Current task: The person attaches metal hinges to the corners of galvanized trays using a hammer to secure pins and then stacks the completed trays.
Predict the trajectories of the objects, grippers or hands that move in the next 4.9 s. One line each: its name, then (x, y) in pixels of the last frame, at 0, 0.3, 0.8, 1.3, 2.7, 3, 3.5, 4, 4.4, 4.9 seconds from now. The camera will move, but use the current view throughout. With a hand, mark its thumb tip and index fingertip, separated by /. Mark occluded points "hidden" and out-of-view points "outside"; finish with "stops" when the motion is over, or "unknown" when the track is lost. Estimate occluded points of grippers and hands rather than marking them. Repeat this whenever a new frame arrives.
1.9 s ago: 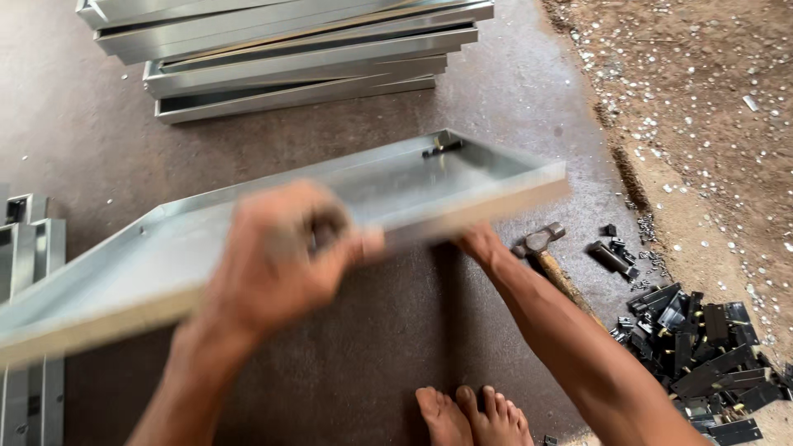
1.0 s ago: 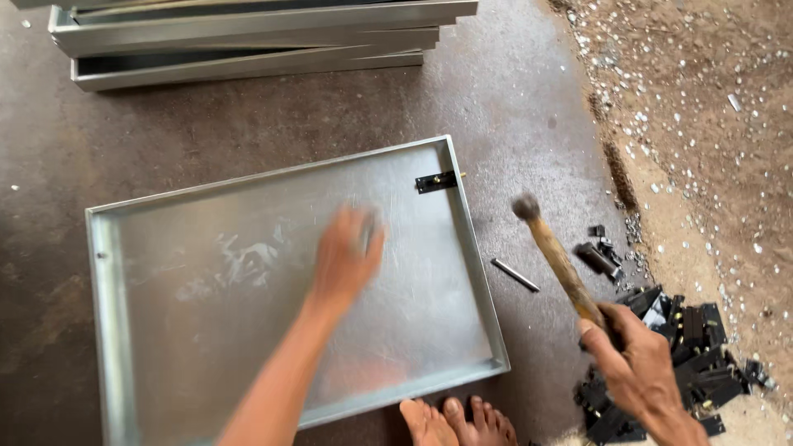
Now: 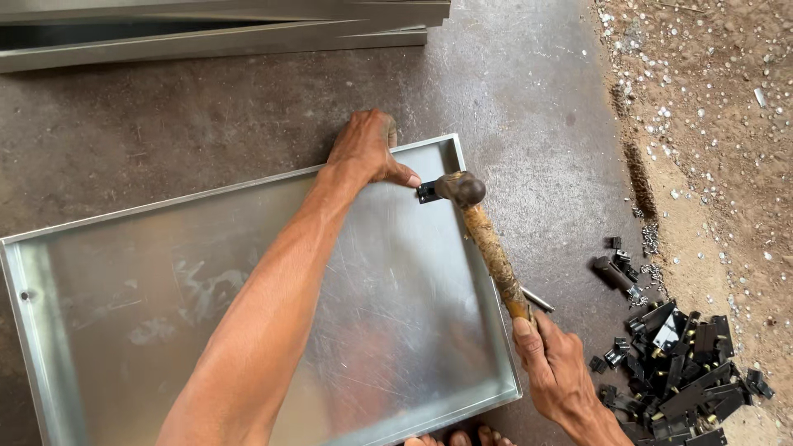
galvanized metal tray: (260, 310) (260, 310) (260, 310) (260, 310) (260, 310) (260, 310) (262, 351) (78, 25) (214, 281) (208, 254)
wooden-handled ball-peen hammer: (493, 260) (479, 262) (484, 266) (476, 246) (519, 290) (556, 232) (527, 234) stops
small grey metal piece: (390, 130) hidden hidden hidden hidden hidden (393, 424) (391, 395) (390, 376) (388, 356)
left hand: (415, 184)/(389, 146) (414, 184)/(388, 128) (415, 181)/(387, 142) (414, 183)/(390, 118) (417, 180)/(391, 115) (424, 176)/(394, 145) (430, 444)/(391, 438) unknown
right hand: (524, 321)/(524, 346) (515, 318)/(516, 342) (516, 321)/(515, 343) (520, 309)/(519, 337) (555, 349)/(552, 334) (577, 288)/(590, 301) (557, 338)/(562, 320) (625, 391)/(629, 300) (359, 440)/(342, 445) (595, 325)/(579, 309)

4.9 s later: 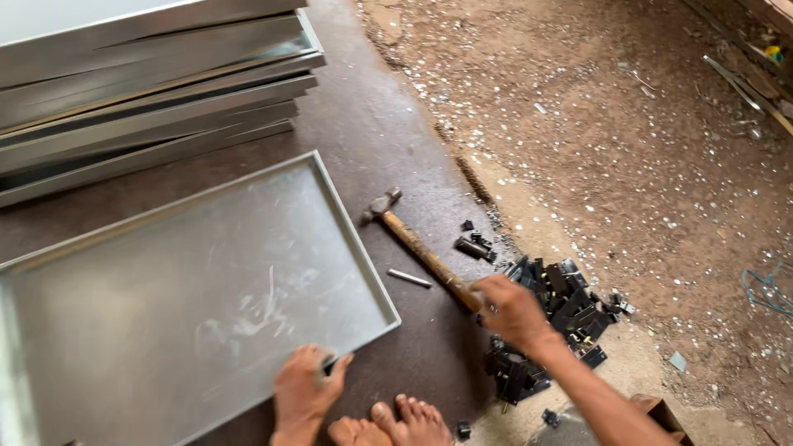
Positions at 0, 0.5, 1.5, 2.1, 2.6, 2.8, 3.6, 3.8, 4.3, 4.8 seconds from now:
black hinge with brass pin: hidden hidden (314, 315) (302, 308) (333, 303) (334, 306) (337, 318) (343, 316) (353, 314) (362, 311)
left hand: (345, 365)/(325, 360) (421, 336)/(407, 306) (311, 322)/(303, 301) (299, 329)/(289, 310) (328, 322)/(327, 303) (326, 327)/(329, 316) (332, 331)/(338, 317) (340, 329)/(344, 315) (356, 325)/(352, 312) (367, 318)/(363, 307)
right hand: (485, 299)/(468, 290) (492, 293)/(482, 275) (504, 223)/(506, 221) (501, 216)/(504, 219) (488, 216)/(491, 203) (490, 213)/(490, 207) (450, 263)/(451, 261) (385, 302)/(381, 296) (378, 325)/(385, 322) (425, 293)/(439, 275)

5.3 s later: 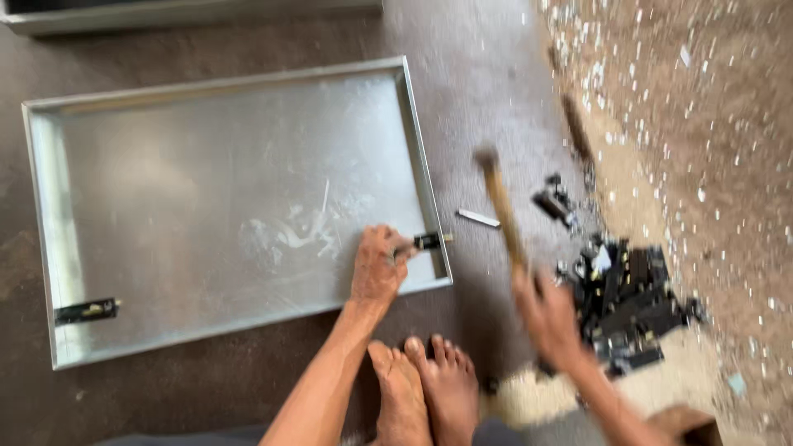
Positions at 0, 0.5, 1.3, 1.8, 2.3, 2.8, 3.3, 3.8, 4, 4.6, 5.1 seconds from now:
wooden-handled ball-peen hammer: (508, 225) (467, 272) (537, 320) (569, 270) (561, 297) (537, 316) (540, 317) (561, 277) (705, 305) (494, 286) (539, 316)
thin steel punch rod: (477, 218) (477, 218) (454, 227) (435, 234) (433, 235) (534, 341) stops
thick dark cylindrical punch: (553, 207) (553, 207) (553, 207) (551, 206) (549, 206) (547, 205) (404, 175) (427, 227) (427, 224) (426, 222) (472, 290)
left hand: (415, 246)/(413, 240) (416, 243)/(412, 240) (463, 202)/(464, 192) (437, 236)/(441, 222) (425, 239)/(434, 225) (518, 212)/(531, 201) (425, 186)/(420, 177) (422, 230)/(435, 211) (419, 230)/(433, 210) (424, 230)/(431, 210) (421, 248)/(415, 228)
right hand: (523, 275)/(518, 286) (489, 315)/(496, 332) (550, 367)/(544, 384) (577, 341)/(562, 368) (561, 347)/(550, 360) (554, 366)/(553, 376) (558, 367)/(553, 389) (574, 347)/(563, 379) (566, 340)/(544, 342) (516, 346)/(512, 346) (569, 308)/(581, 312)

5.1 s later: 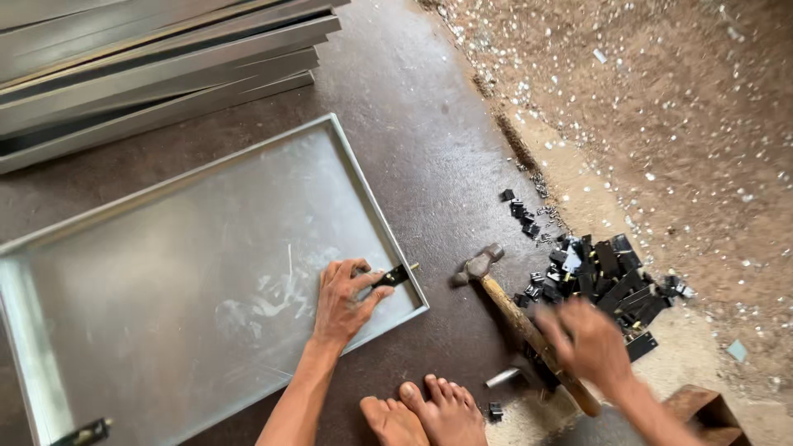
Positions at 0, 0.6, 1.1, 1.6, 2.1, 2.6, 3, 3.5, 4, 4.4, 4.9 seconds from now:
galvanized metal tray: (204, 285) (204, 285) (187, 295) (200, 273) (202, 282) (186, 287) (192, 281) (191, 285) (196, 292) stops
wooden-handled ball-peen hammer: (530, 332) (530, 332) (530, 332) (530, 332) (530, 332) (530, 332) (503, 310) (503, 294) (461, 313) (469, 302) (470, 306)
thick dark cylindrical punch: (449, 319) (528, 397) stops
small grey metal piece: hidden hidden (336, 323) (337, 320) (338, 318) (328, 297) hidden hidden hidden hidden hidden
left hand: (388, 292)/(379, 273) (383, 292)/(372, 275) (359, 324)/(344, 318) (362, 329)/(350, 315) (362, 329)/(348, 316) (350, 307)/(338, 296) (367, 319)/(359, 312) (371, 317)/(366, 313) (373, 315)/(370, 314) stops
right hand: (544, 313)/(558, 313) (542, 212)/(549, 213) (407, 331)/(399, 313) (382, 395)/(363, 395) (359, 399)/(360, 389) (390, 294)/(389, 279) (491, 332)/(506, 301) (518, 351)/(520, 335) (477, 354)/(485, 367) (483, 352)/(490, 375) (485, 354)/(496, 376)

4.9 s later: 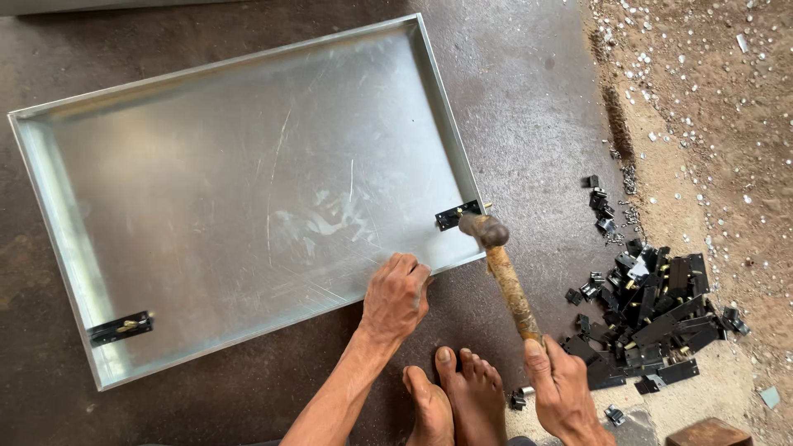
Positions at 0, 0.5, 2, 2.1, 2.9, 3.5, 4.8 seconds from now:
wooden-handled ball-peen hammer: (512, 291) (500, 290) (624, 296) (615, 304) (578, 294) (513, 282) (503, 287)
thin steel punch rod: (528, 390) hidden hidden hidden (448, 220) hidden (413, 164)
left hand: (423, 275)/(421, 275) (428, 277)/(425, 276) (520, 380)/(523, 371) (527, 387)/(537, 380) (446, 229)/(462, 216) (440, 225)/(454, 214) (438, 213)/(409, 184)
right hand: (532, 343)/(532, 367) (527, 343)/(524, 360) (627, 361)/(605, 386) (623, 368)/(602, 393) (599, 370)/(581, 393) (556, 345)/(553, 368) (540, 326)/(538, 350)

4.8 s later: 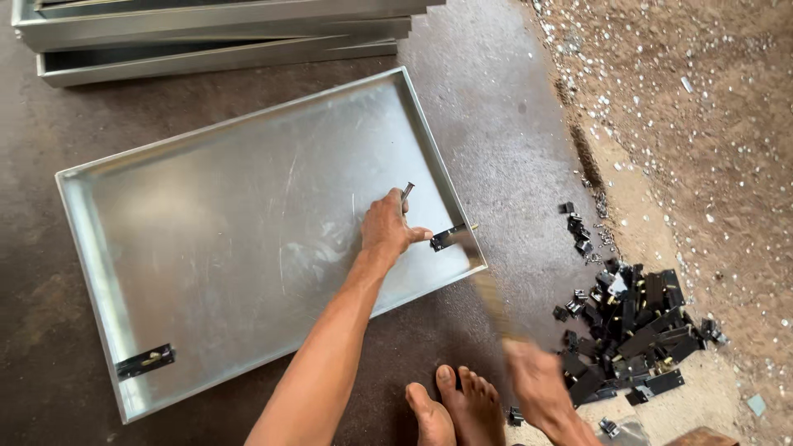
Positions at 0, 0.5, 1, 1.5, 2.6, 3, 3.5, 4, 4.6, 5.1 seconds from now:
galvanized metal tray: (266, 242) (266, 242) (266, 242) (260, 231) outside outside outside outside hidden hidden
galvanized metal tray: hidden hidden hidden hidden outside outside outside outside (293, 274) (270, 271)
wooden-handled ball-peen hammer: (492, 304) (486, 309) (544, 286) (550, 298) stops
thin steel punch rod: (406, 195) (402, 192) (546, 328) stops
left hand: (431, 238)/(404, 212) (428, 234)/(398, 207) (448, 239)/(418, 225) (409, 257)/(397, 274) outside outside outside (223, 275)/(205, 226) (283, 356)/(293, 358) (353, 379)/(334, 358)
right hand: (527, 338)/(527, 361) (511, 348)/(509, 350) (563, 324)/(578, 313) (429, 295)/(428, 274) outside outside outside (287, 156)/(205, 121) (435, 352)/(423, 331) (605, 278)/(623, 268)

